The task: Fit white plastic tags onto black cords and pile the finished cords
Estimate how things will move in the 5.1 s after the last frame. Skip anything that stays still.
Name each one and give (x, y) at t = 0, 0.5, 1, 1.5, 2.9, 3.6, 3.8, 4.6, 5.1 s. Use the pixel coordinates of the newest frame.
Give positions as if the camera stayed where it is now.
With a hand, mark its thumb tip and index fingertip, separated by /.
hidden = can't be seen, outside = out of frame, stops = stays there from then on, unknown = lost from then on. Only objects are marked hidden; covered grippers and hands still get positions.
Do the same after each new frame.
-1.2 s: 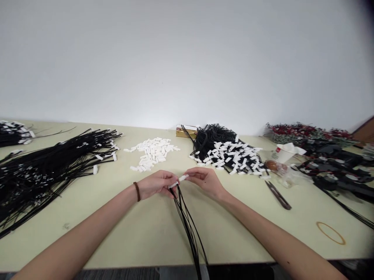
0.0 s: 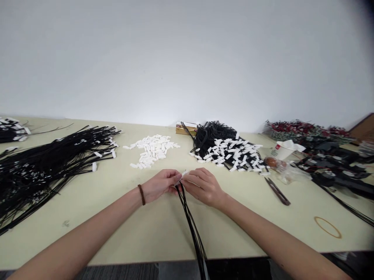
bundle of black cords: (191, 222) (191, 211) (190, 209) (191, 211) (188, 216) (189, 216) (189, 216) (190, 214) (189, 213)
white plastic tag: (183, 174) (180, 164) (177, 163) (180, 165) (184, 171) (183, 167) (183, 167) (180, 165) (176, 163)
left hand: (185, 175)/(183, 183) (181, 166)/(181, 175) (179, 166)/(177, 173) (182, 168)/(181, 175) (187, 173)/(183, 180) (184, 170)/(181, 177) (185, 170)/(182, 178) (182, 167)/(180, 175) (178, 166)/(177, 172)
right hand: (186, 184)/(181, 184) (206, 160)/(199, 161) (234, 144)/(233, 140) (197, 169)/(196, 171) (194, 173)/(191, 176) (186, 183)/(179, 182) (186, 182)/(180, 182) (200, 166)/(194, 165) (229, 146)/(227, 142)

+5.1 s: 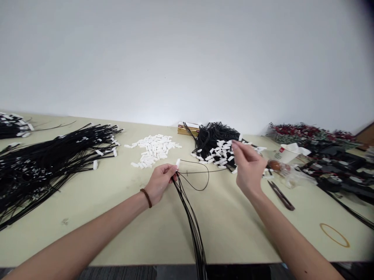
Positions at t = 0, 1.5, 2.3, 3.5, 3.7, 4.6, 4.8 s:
white plastic tag: (178, 163) (180, 163) (181, 163) (187, 170) (182, 166) stops
left hand: (180, 166)/(179, 173) (181, 167)/(179, 174) (182, 168)/(180, 175) (189, 173)/(185, 181) (184, 169)/(182, 176) stops
right hand: (233, 147)/(230, 143) (203, 168)/(205, 177) (202, 169)/(203, 176) (197, 171)/(196, 174) (193, 178)/(189, 173) (188, 182)/(186, 182) (191, 182)/(186, 180)

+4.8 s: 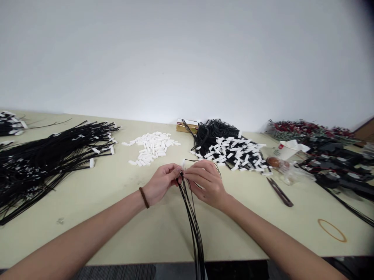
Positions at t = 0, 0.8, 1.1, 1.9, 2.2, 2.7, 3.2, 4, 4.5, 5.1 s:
white plastic tag: (183, 164) (180, 162) (181, 163) (182, 163) (184, 166) (188, 172) (181, 164) (180, 162) (179, 161) (177, 159)
left hand: (184, 167)/(182, 175) (183, 167)/(179, 173) (184, 167)/(181, 175) (184, 168)/(182, 175) (187, 170)/(182, 177) (191, 176)/(185, 183) (185, 168)/(181, 175) (184, 167)/(182, 173) (182, 166)/(180, 173) (180, 164)/(178, 169)

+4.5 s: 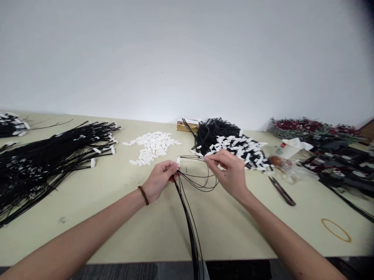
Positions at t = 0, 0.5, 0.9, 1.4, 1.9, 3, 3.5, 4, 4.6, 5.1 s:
bundle of black cords: (188, 212) (186, 209) (186, 209) (186, 209) (186, 210) (184, 219) (184, 218) (186, 212) (185, 213) (187, 211)
white plastic tag: (178, 160) (176, 158) (176, 158) (176, 158) (177, 159) (188, 171) (187, 170) (180, 162) (180, 162) (177, 161)
left hand: (182, 165)/(180, 172) (180, 163)/(178, 168) (180, 162)/(178, 168) (180, 163)/(177, 169) (180, 164)/(177, 170) (190, 177)/(184, 183) (189, 175)/(184, 181) (183, 166)/(181, 173) (184, 166)/(181, 174) (181, 165)/(179, 172)
right hand: (209, 160)/(206, 162) (208, 163)/(208, 169) (208, 163)/(209, 170) (208, 163)/(209, 170) (207, 164)/(209, 171) (198, 173)/(199, 180) (197, 171)/(198, 177) (189, 180)/(183, 181) (187, 182)/(180, 182) (235, 140)/(232, 142)

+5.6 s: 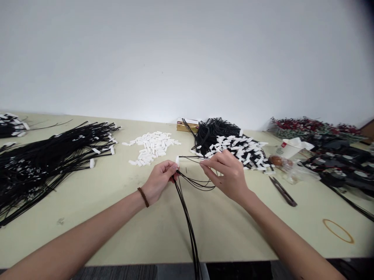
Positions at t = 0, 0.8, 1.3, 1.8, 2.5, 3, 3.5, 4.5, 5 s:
bundle of black cords: (186, 212) (185, 212) (186, 213) (185, 218) (184, 220) (183, 220) (184, 221) (184, 219) (185, 218)
white plastic tag: (177, 160) (178, 161) (180, 163) (185, 170) (187, 172) (188, 174) (189, 174) (187, 170) (187, 170)
left hand: (181, 164)/(178, 171) (182, 165)/(179, 172) (183, 166)/(180, 174) (188, 174)/(182, 181) (190, 177)/(184, 183) (192, 179)/(184, 185) (191, 178)/(185, 184) (190, 176)/(183, 182) (189, 175)/(184, 181)
right hand: (205, 165)/(201, 167) (202, 167)/(200, 169) (203, 164)/(204, 170) (197, 173)/(197, 178) (196, 175)/(195, 181) (196, 175)/(194, 182) (196, 175)/(193, 180) (197, 173)/(198, 178) (198, 171)/(198, 176)

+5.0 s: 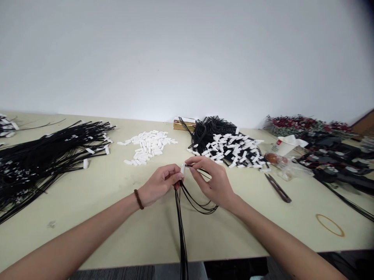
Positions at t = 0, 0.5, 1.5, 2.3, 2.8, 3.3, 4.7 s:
white plastic tag: (182, 169) (182, 168) (183, 169) (182, 168) (175, 162) (173, 160) (178, 163)
left hand: (185, 174)/(180, 181) (185, 173)/(180, 180) (185, 175)/(180, 182) (185, 173)/(180, 180) (179, 166)/(178, 173) (178, 165)/(176, 171) (181, 167)/(178, 173)
right hand: (193, 170)/(193, 175) (194, 170)/(193, 175) (193, 171)/(193, 176) (192, 169)/(190, 172) (184, 181)/(176, 183) (234, 139)/(231, 134) (198, 166)/(201, 173)

